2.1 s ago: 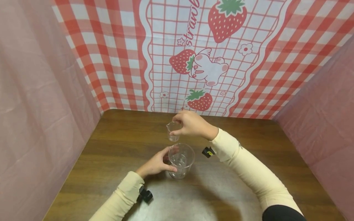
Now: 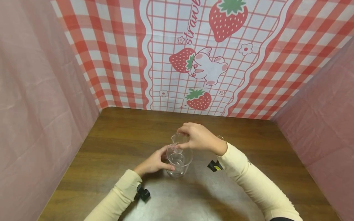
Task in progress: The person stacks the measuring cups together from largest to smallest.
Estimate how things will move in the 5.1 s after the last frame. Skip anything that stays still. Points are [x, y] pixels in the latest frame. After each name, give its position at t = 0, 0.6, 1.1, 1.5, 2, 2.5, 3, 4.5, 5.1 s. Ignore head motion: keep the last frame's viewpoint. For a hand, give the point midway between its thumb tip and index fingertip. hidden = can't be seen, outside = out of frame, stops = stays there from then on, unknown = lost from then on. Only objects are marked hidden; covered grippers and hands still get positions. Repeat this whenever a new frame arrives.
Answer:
medium clear glass measuring cup: [179, 143] [178, 149] [178, 153] [177, 155] [176, 157] [175, 157] [175, 159] stops
right hand: [180, 141] [179, 146] [179, 150] [178, 152] [177, 154] [177, 155] [176, 157] stops

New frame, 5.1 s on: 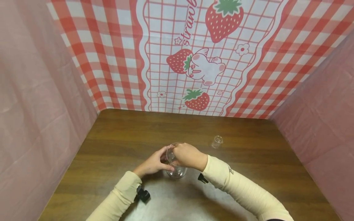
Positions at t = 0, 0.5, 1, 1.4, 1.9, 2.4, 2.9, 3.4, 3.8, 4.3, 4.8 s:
right hand: [176, 159] [175, 158] [176, 154] [179, 150] [186, 142] [192, 139] [200, 135] [205, 131] [207, 131] [210, 130] [213, 131]

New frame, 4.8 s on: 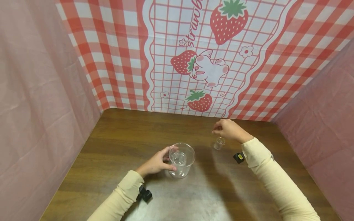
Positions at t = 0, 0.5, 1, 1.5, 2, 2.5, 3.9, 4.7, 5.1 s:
right hand: [216, 132] [217, 135] [220, 138] [220, 141] [220, 140] [221, 139] [223, 142] [221, 140] [219, 138]

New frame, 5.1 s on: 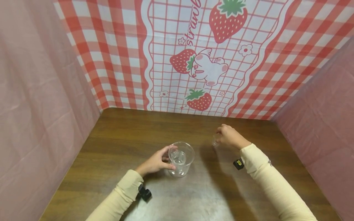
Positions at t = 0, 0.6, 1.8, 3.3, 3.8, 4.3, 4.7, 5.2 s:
smallest clear glass measuring cup: [217, 139] [216, 138] [213, 136] [205, 134] [204, 135] [200, 136] [197, 138] [192, 140]
right hand: [219, 137] [217, 136] [214, 134] [207, 132] [205, 133] [202, 133] [199, 135] [194, 137]

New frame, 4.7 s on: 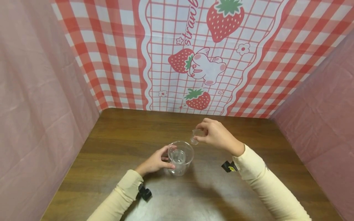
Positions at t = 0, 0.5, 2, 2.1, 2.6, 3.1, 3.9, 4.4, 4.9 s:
smallest clear glass measuring cup: [196, 137] [191, 138] [183, 147] [183, 148] [180, 151] [179, 153] [177, 156] [176, 157] [176, 158]
right hand: [198, 134] [193, 136] [183, 146] [182, 146] [180, 149] [179, 151] [177, 155] stops

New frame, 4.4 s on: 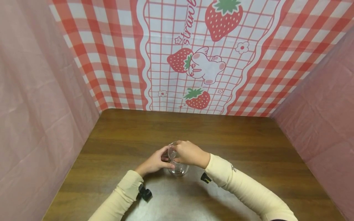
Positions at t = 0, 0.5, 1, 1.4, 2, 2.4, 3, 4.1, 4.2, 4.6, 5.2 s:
right hand: [175, 154] [175, 154] [176, 153] [175, 153] [178, 151] [184, 145] [190, 151] [188, 157] stops

